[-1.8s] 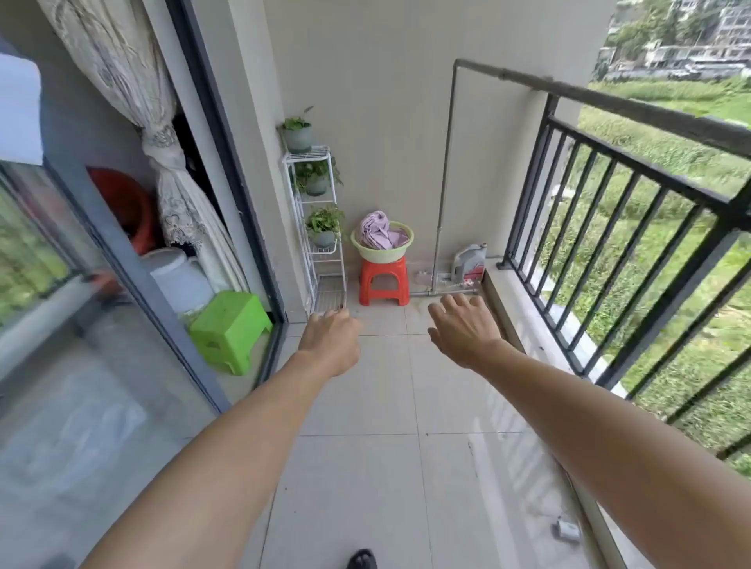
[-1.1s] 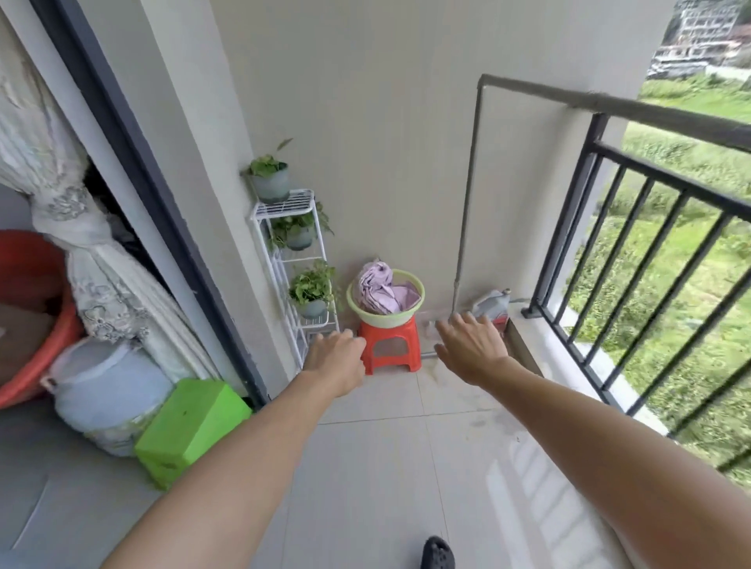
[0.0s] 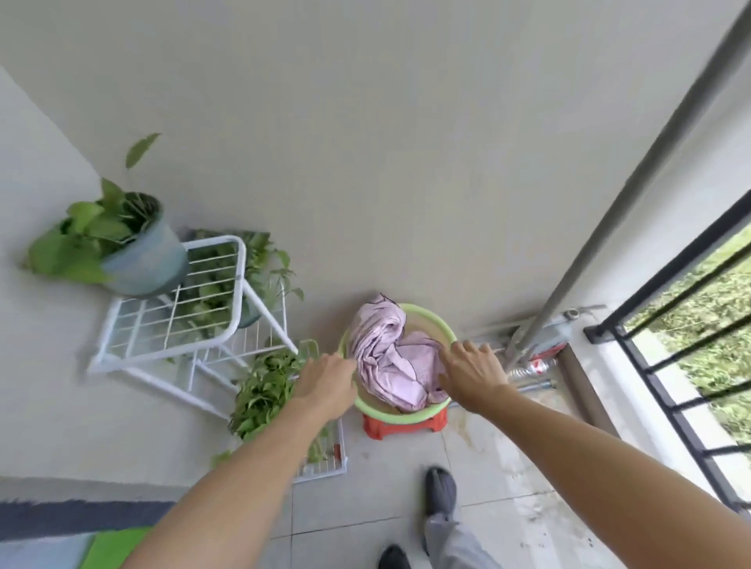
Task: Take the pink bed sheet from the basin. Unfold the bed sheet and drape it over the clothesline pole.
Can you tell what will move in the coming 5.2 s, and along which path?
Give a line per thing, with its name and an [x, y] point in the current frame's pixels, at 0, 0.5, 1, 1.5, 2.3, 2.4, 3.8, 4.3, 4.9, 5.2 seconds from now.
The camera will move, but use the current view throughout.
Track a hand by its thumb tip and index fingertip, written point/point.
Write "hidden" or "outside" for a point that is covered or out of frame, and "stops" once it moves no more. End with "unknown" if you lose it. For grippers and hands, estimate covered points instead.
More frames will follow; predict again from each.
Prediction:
pink patterned bed sheet: [394, 358] [394, 358] [396, 353] [396, 313] [414, 212] [438, 182] outside outside outside outside
left hand: [354, 378]/[353, 374] [374, 321]/[367, 312] [370, 335]/[380, 321] [356, 286]/[373, 264] [335, 162]/[385, 111] [337, 138]/[386, 74] outside unknown
right hand: [438, 371]/[445, 355] [416, 348]/[421, 341] [415, 377]/[409, 373] [432, 335]/[430, 334] [575, 149]/[558, 149] outside unknown

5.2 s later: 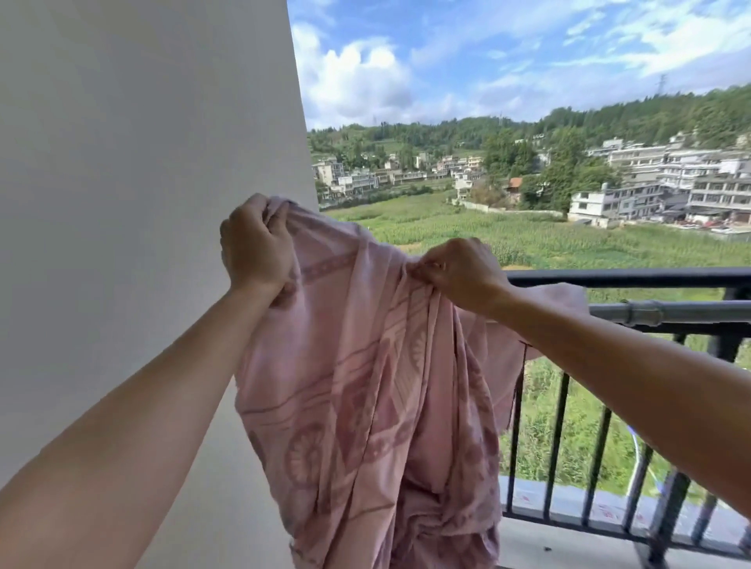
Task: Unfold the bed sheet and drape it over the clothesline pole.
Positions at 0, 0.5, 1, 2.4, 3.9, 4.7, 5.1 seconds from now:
pink patterned bed sheet: [393, 387] [486, 409] [521, 402] [539, 417] [584, 372] [527, 400] [586, 444]
left hand: [275, 202]/[276, 227] [378, 213]/[390, 213] [414, 217]/[388, 261] [387, 331]/[394, 324] [478, 258]/[470, 272] [325, 482]/[338, 482] [464, 354]/[446, 334]
right hand: [410, 267]/[416, 272] [540, 244]/[545, 262] [549, 275]/[529, 264] [511, 262]/[517, 280] [597, 203]/[622, 222] [521, 218]/[517, 219] [525, 265]/[535, 273]

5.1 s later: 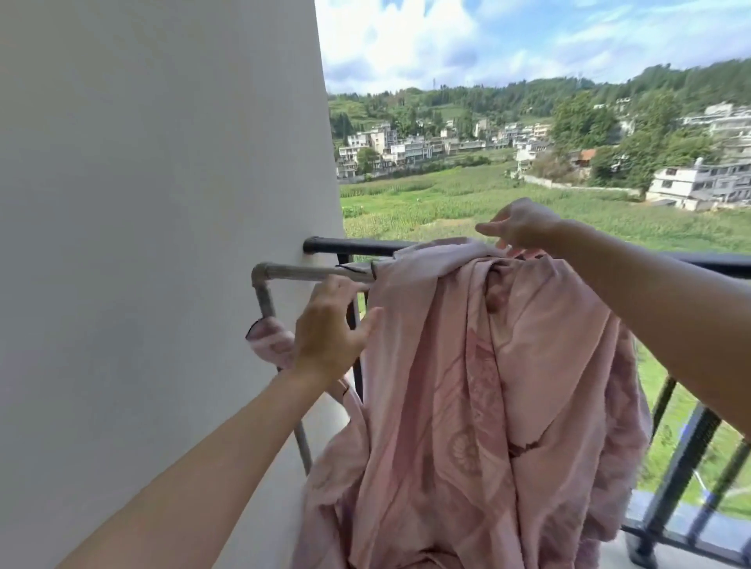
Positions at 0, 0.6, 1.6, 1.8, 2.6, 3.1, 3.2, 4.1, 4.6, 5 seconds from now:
pink patterned bed sheet: [481, 405] [472, 338] [450, 395] [492, 378] [647, 514] [510, 501] [508, 506] outside [627, 565] outside
left hand: [379, 309]/[368, 289] [375, 202]/[369, 217] [498, 260]/[486, 272] [466, 233]/[452, 254] [643, 234]/[625, 284] [325, 324]/[274, 328] [319, 342]/[271, 353] [355, 210]/[338, 229] [375, 326]/[371, 330] [528, 323]/[523, 278]
right hand: [474, 230]/[492, 240] [567, 158]/[578, 177] [650, 254]/[660, 271] outside outside/[737, 285] [727, 260]/[718, 271] [606, 282]/[601, 272] [479, 318]/[485, 302] [470, 342]/[464, 290] outside

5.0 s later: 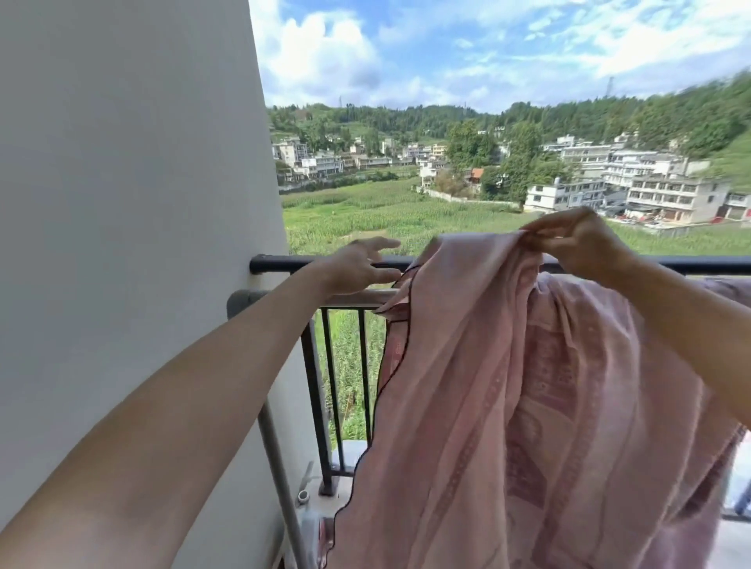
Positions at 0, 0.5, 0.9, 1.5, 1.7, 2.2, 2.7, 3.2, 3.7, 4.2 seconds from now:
pink patterned bed sheet: [540, 399] [597, 394] [635, 393] [609, 393] [588, 401] [626, 427] [601, 410] [552, 385] [647, 372] [582, 328]
left hand: [403, 276]/[401, 251] [466, 259]/[474, 270] [442, 190]/[454, 200] [378, 353]/[388, 356] [391, 440]/[402, 424] [480, 301]/[469, 278] [519, 225]/[524, 236] [527, 170]/[524, 180] [553, 283]/[543, 298] [466, 169]/[470, 165]
right hand: [532, 249]/[519, 242] [627, 254]/[621, 251] [713, 179]/[708, 180] [556, 221]/[549, 224] [537, 256]/[533, 260] [561, 334]/[575, 317] [581, 345]/[579, 357] [564, 282]/[562, 293] [713, 213]/[701, 215] [573, 230]/[591, 205]

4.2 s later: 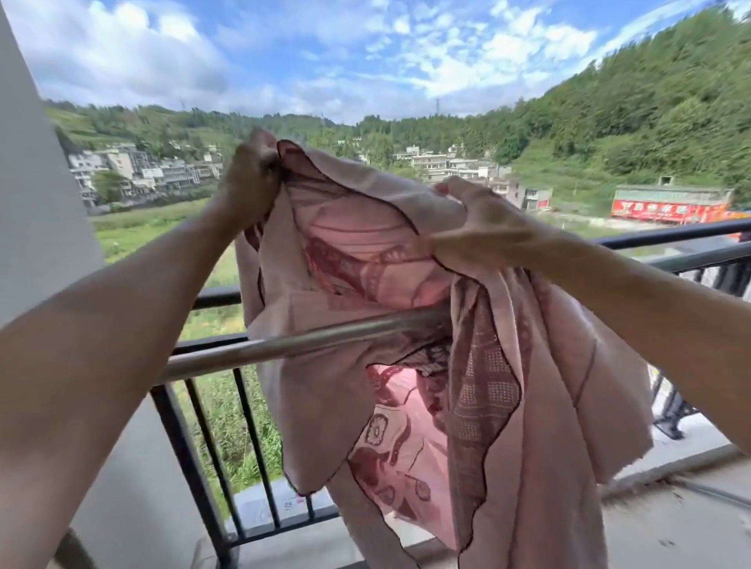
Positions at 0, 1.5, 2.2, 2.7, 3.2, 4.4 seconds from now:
pink patterned bed sheet: [440, 352] [362, 484] [321, 510] [421, 516] [426, 474] [550, 420]
left hand: [278, 167]/[282, 162] [47, 362]/[73, 360] outside outside [504, 336]/[485, 308] [482, 254]/[514, 249]
right hand: [409, 240]/[425, 206] [308, 319]/[315, 324] [306, 294]/[303, 285] [410, 372]/[396, 365] [583, 295]/[563, 288] [531, 298]/[494, 288]

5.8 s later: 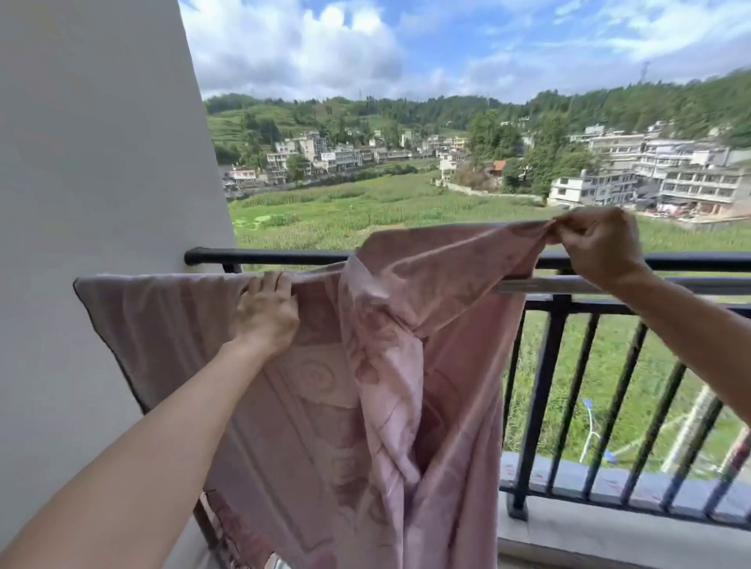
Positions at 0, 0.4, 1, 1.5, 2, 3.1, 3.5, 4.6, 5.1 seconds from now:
pink patterned bed sheet: [340, 393] [365, 396] [400, 370] [370, 381] [375, 380] [371, 374] [323, 366] [227, 393] [203, 396]
left hand: [289, 295]/[283, 277] [367, 288]/[343, 268] [364, 231]/[374, 245] [340, 256]/[354, 260] [326, 293]/[325, 286] [274, 242]/[271, 256] [191, 265]/[195, 265] [97, 307]/[94, 317] [148, 273]/[143, 292]
right hand: [553, 221]/[546, 222] [561, 228]/[555, 240] [434, 202]/[440, 202] [437, 283]/[432, 280] [502, 203]/[498, 218] [454, 281]/[461, 288] [378, 212]/[381, 210] [206, 227]/[207, 228] [239, 314]/[236, 303]

